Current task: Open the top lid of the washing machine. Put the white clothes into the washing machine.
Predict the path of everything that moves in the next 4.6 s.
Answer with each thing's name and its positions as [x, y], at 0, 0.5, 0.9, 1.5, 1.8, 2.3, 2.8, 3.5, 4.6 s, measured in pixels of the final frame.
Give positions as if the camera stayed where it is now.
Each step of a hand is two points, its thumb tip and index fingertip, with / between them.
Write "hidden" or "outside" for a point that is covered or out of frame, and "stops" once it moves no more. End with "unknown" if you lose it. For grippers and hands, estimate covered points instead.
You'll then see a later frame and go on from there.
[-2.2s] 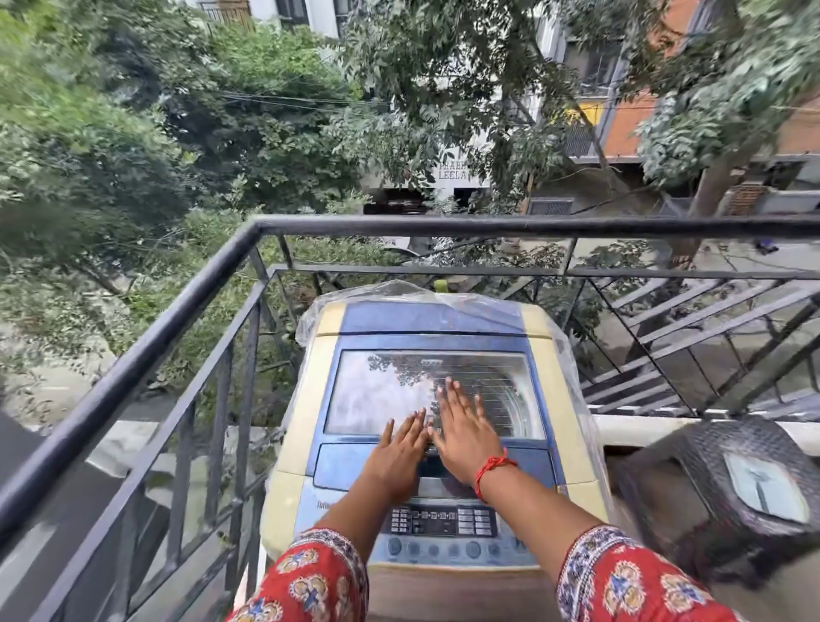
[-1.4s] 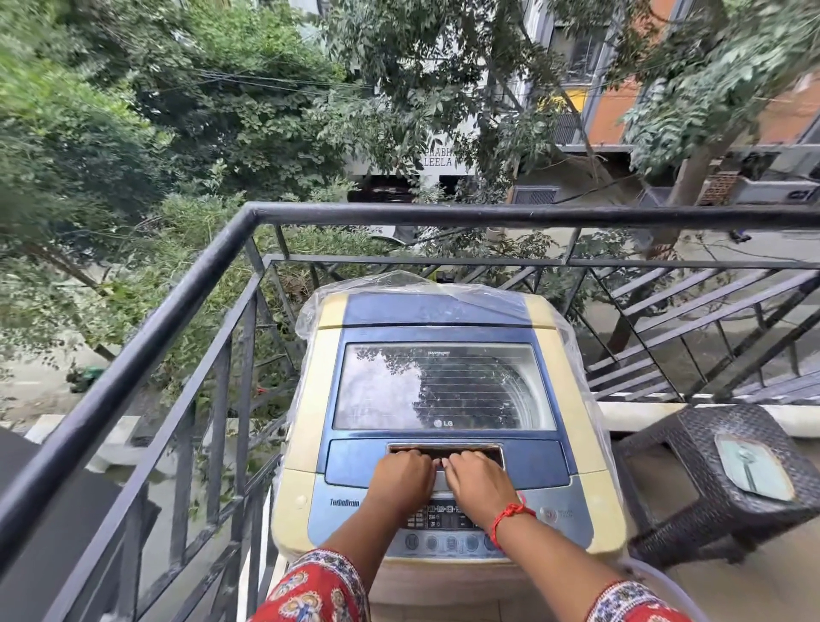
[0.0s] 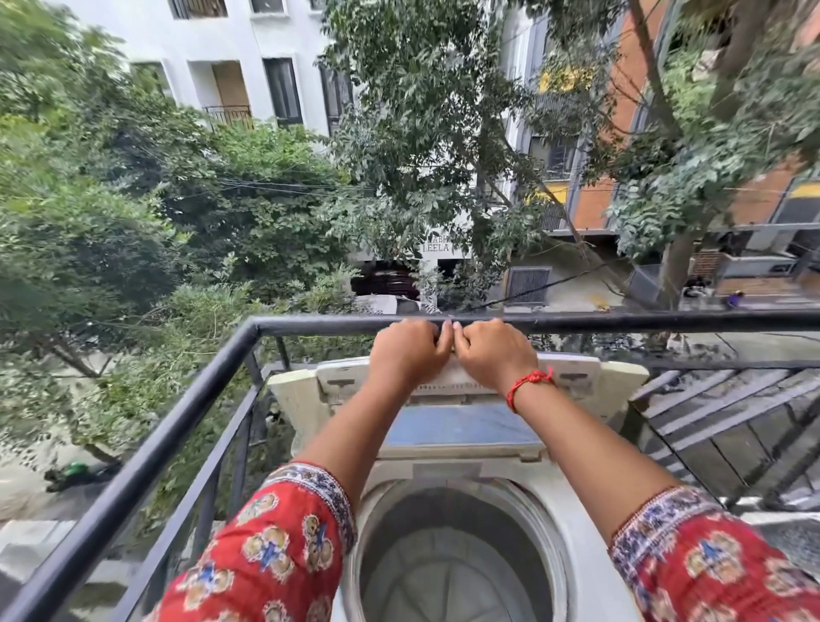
washing machine lid: [455, 400] [454, 387] [453, 386] [442, 384] stops
left hand: [451, 320]/[425, 354] [427, 276]/[420, 308] [430, 270]/[426, 302] [467, 333]/[467, 300] [475, 350]/[478, 310] [575, 432]/[579, 389] outside/[809, 573] outside outside
right hand: [456, 323]/[468, 348] [451, 283]/[465, 313] [441, 300]/[453, 309] [470, 333]/[481, 299] [484, 345]/[498, 303] [576, 423]/[596, 375] [800, 621]/outside outside outside

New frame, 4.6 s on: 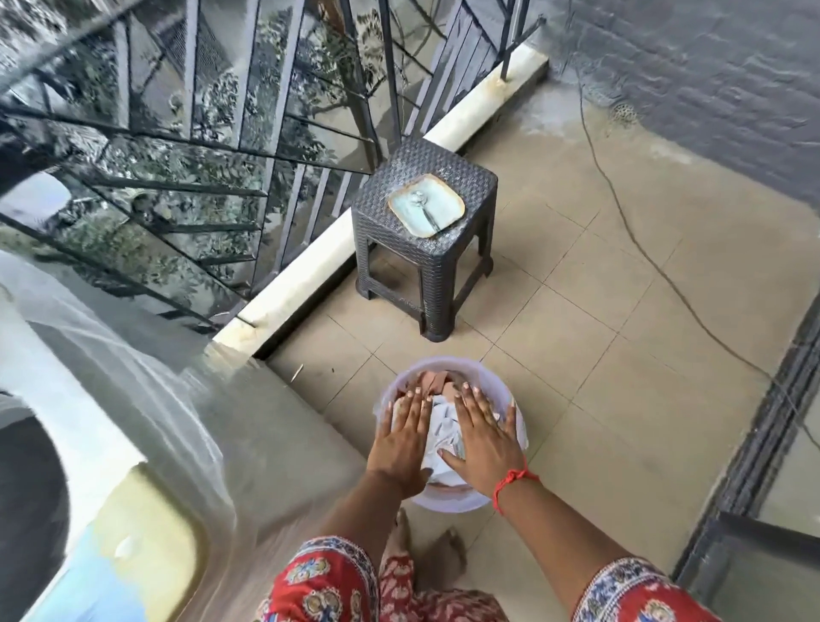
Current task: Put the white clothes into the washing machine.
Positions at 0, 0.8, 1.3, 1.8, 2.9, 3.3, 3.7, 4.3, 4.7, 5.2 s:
white clothes: [442, 442] [442, 442] [438, 440] [444, 432] [161, 374] outside outside [57, 563] stops
left hand: [433, 464]/[422, 396] [439, 466]/[435, 407] [428, 449]/[436, 420] [429, 472]/[441, 436] [66, 483]/outside outside outside outside outside [94, 521]/[63, 424]
right hand: [439, 454]/[460, 400] [431, 460]/[442, 404] [446, 455]/[444, 428] [464, 453]/[453, 415] [97, 442]/outside outside outside outside outside [120, 519]/[106, 425]

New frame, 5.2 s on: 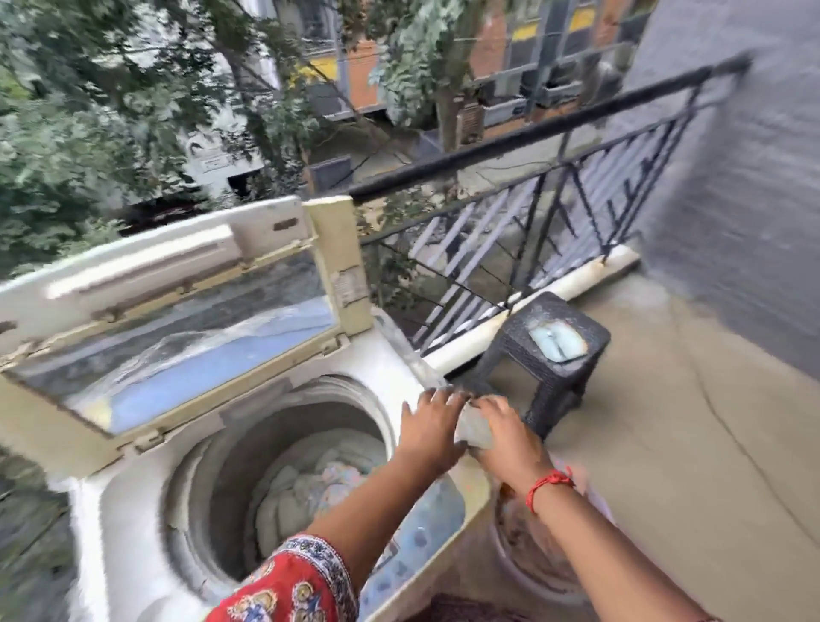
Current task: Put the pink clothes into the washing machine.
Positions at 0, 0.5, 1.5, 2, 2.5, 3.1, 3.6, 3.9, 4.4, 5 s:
peach-pink clothes: [538, 545] [538, 545] [538, 545] [537, 540] [535, 535] [571, 506] [609, 464] [607, 422] [503, 305] [599, 271]
left hand: [466, 445]/[463, 396] [622, 480]/[619, 438] [539, 531]/[551, 496] unknown
right hand: [466, 451]/[469, 404] [635, 500]/[643, 463] [552, 546]/[560, 499] unknown

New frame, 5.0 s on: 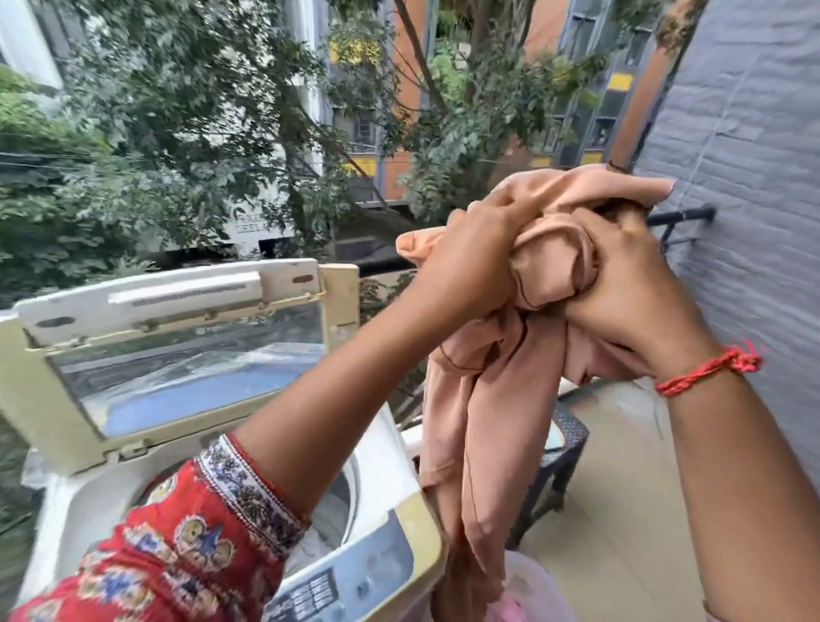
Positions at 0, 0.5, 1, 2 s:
peach-pink clothes: [512, 333] [696, 380] [680, 465] [603, 505]
left hand: [519, 255]/[558, 201] [708, 296]/[743, 267] [682, 400]/[709, 379] [586, 478]/[593, 432]
right hand: [554, 281]/[544, 224] [741, 369]/[812, 279] [713, 452]/[745, 383] [629, 499]/[635, 436]

